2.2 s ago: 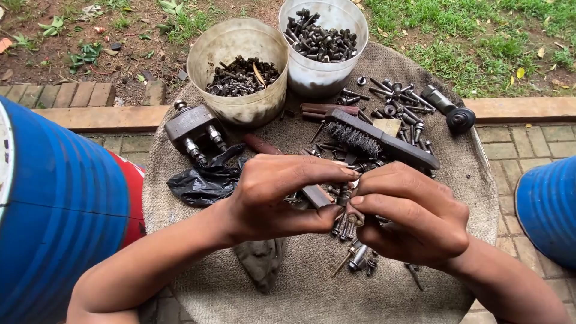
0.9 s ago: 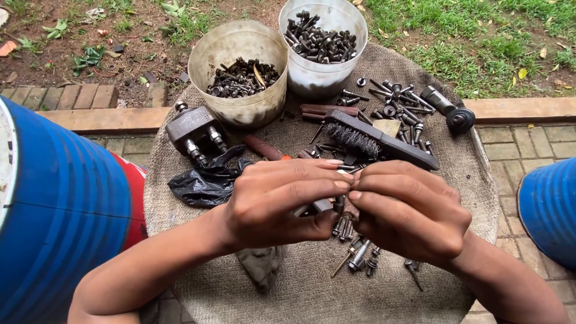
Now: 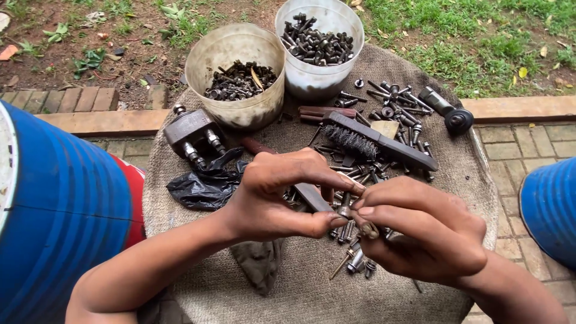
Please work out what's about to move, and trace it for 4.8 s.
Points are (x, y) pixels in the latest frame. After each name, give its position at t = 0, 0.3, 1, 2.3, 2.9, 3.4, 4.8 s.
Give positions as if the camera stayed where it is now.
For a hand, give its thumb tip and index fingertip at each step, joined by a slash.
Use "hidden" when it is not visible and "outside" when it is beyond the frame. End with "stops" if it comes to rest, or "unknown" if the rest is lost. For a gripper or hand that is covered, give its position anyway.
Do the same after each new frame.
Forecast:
short threaded steel bolt: (346, 205) (345, 200) (344, 206) (338, 190) (333, 190) hidden hidden
folded reddish-brown sandpaper: (364, 224) (364, 218) (340, 245) (345, 190) (368, 178) hidden (356, 173)
left hand: (348, 220)/(353, 187) (346, 218)/(352, 181) (338, 213)/(348, 188) (340, 203)/(347, 174) (337, 207)/(333, 178) (338, 206)/(339, 182) (328, 212)/(336, 193)
right hand: (361, 235)/(365, 210) (358, 228)/(365, 205) (346, 227)/(333, 201) (330, 208)/(337, 193) (356, 181)/(370, 162) (352, 199)/(348, 188) (351, 210)/(345, 196)

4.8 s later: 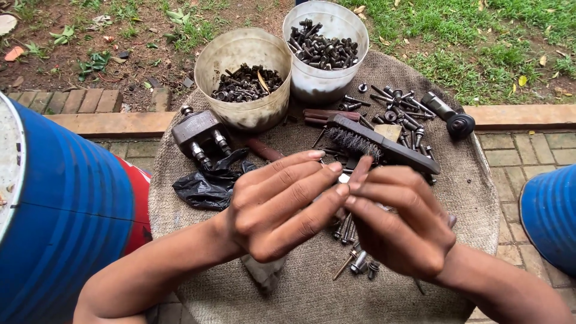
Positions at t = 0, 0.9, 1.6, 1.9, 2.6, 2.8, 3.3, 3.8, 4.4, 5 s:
folded reddish-brown sandpaper: (360, 173) (357, 169) (369, 167) (356, 216) (359, 186) (356, 193) (364, 169) (358, 227) (359, 208) (358, 189)
left hand: (333, 210)/(341, 192) (337, 209)/(342, 188) (339, 216)/(339, 191) (340, 211)/(339, 187) (345, 207)/(346, 185) (339, 208)/(342, 182) (342, 216)/(342, 187) (344, 212)/(350, 187) (340, 208)/(344, 185) (345, 220)/(351, 200)
right hand: (355, 209)/(349, 195) (355, 204)/(347, 191) (364, 160)/(368, 166) (357, 214)/(362, 200) (356, 204)/(353, 192) (352, 216)/(347, 203) (373, 169)/(374, 164) (344, 212)/(344, 198) (364, 200)/(356, 193) (351, 216)/(351, 202)

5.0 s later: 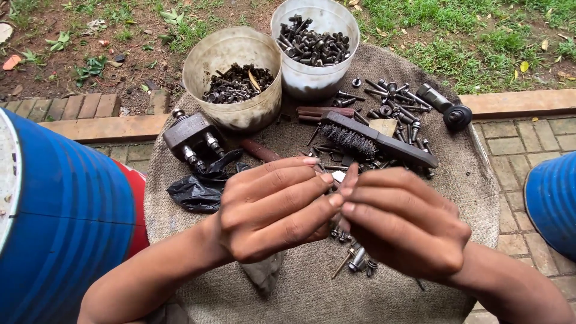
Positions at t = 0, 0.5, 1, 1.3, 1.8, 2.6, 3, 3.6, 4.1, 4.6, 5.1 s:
folded reddish-brown sandpaper: (347, 189) (346, 182) (342, 190) (344, 176) (340, 188) (359, 185) (352, 209) (358, 220) (366, 211) (348, 210) (352, 218)
left hand: (333, 222)/(339, 201) (332, 212)/(337, 189) (328, 211)/(331, 187) (331, 209)/(331, 182) (324, 213)/(326, 185) (326, 218)/(327, 191) (336, 220)/(338, 193) (336, 223)/(335, 192) (334, 216)/(325, 183) (334, 226)/(332, 189) (328, 230)/(330, 196)
right hand: (340, 217)/(340, 202) (340, 211)/(339, 195) (338, 223)/(335, 210) (340, 199)/(335, 190) (329, 220)/(331, 207) (357, 187)/(366, 184) (351, 207)/(351, 197) (356, 218)/(358, 207) (365, 216)/(368, 203) (349, 222)/(350, 203) (343, 229)/(351, 206)

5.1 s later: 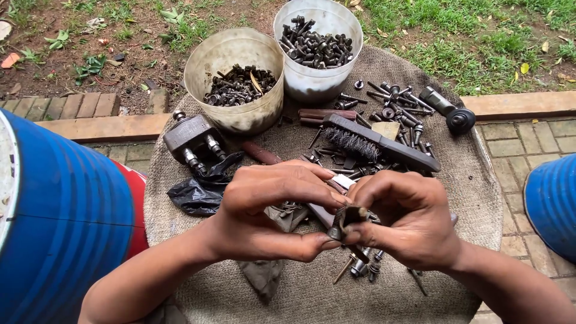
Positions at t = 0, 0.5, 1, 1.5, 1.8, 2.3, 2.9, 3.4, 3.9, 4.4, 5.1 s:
short threaded steel bolt: (337, 224) (337, 210) (339, 202) (343, 210) (343, 211) (334, 210) (333, 208) (333, 216) (329, 195) (331, 187) (339, 223)
folded reddish-brown sandpaper: (356, 225) (356, 209) (359, 229) (365, 236) (365, 238) (360, 185) (343, 234) (348, 233) (342, 216) (349, 192) (352, 217)
left hand: (333, 239)/(336, 204) (336, 235)/(336, 190) (339, 215)/(335, 181) (347, 219)/(349, 190) (348, 220)/(349, 192) (336, 226)/(337, 191) (344, 224)/(332, 192) (340, 228)/(331, 202) (339, 201)/(326, 180) (340, 196)/(327, 168) (335, 238)/(346, 206)
right hand: (348, 236)/(355, 213) (346, 216)/(358, 202) (354, 206)/(344, 208) (351, 205)/(349, 212) (349, 211)/(343, 208) (364, 203)/(377, 161) (348, 237)/(344, 221) (347, 234)/(349, 223) (347, 217)/(343, 204) (354, 193)/(345, 187) (345, 233)/(341, 225)

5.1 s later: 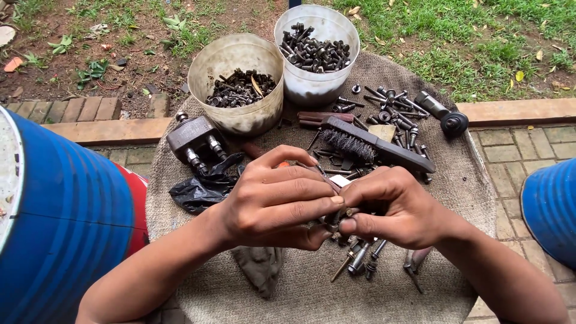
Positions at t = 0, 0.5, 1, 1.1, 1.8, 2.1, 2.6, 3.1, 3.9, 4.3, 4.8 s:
short threaded steel bolt: (335, 219) (329, 211) (328, 204) (328, 203) (334, 207) (332, 198) (336, 199) (332, 197) (327, 192) (328, 191) (335, 189)
folded reddish-brown sandpaper: (347, 215) (341, 207) (343, 197) (345, 196) (352, 200) (355, 196) (353, 215) (352, 206) (343, 208) (349, 204) (347, 184)
left hand: (331, 233)/(341, 203) (333, 226)/(333, 196) (335, 216)/(336, 188) (334, 218)/(335, 188) (333, 224)/(337, 187) (330, 213)/(332, 180) (336, 219)/(336, 184) (331, 215)/(331, 181) (333, 204)/(334, 179) (328, 206)/(329, 175) (336, 204)/(331, 174)
right hand: (341, 229)/(337, 223) (332, 224)/(347, 225) (333, 209)/(332, 217) (339, 207)/(341, 217) (340, 211)/(343, 220) (347, 205)/(342, 200) (348, 216)/(346, 206) (353, 215)/(343, 194) (346, 207)/(336, 193) (347, 206)/(341, 190) (342, 196)/(344, 187)

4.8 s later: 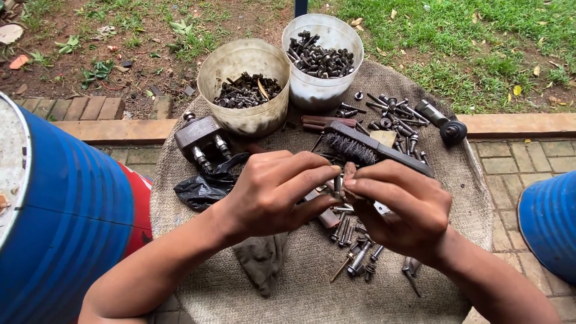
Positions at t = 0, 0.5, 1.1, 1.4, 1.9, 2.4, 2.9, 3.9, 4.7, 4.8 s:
folded reddish-brown sandpaper: (350, 180) (345, 180) (342, 189) (341, 186) (341, 179) (344, 177) (342, 178) (340, 184) (338, 185) (338, 179)
left hand: (340, 200)/(336, 170) (339, 203)/(330, 178) (334, 197)/(321, 172) (337, 205)/(325, 177) (339, 201)/(326, 182) (342, 210)/(328, 178) (337, 206)/(328, 181) (340, 203)/(326, 176) stops
right hand: (346, 192)/(348, 183) (345, 199)/(342, 181) (351, 227)/(342, 202) (347, 215)/(341, 198) (346, 207)/(338, 196) (350, 206)/(339, 191) (351, 209)/(339, 190) (346, 208)/(340, 194) (342, 203)/(337, 188) (342, 200)/(337, 185)

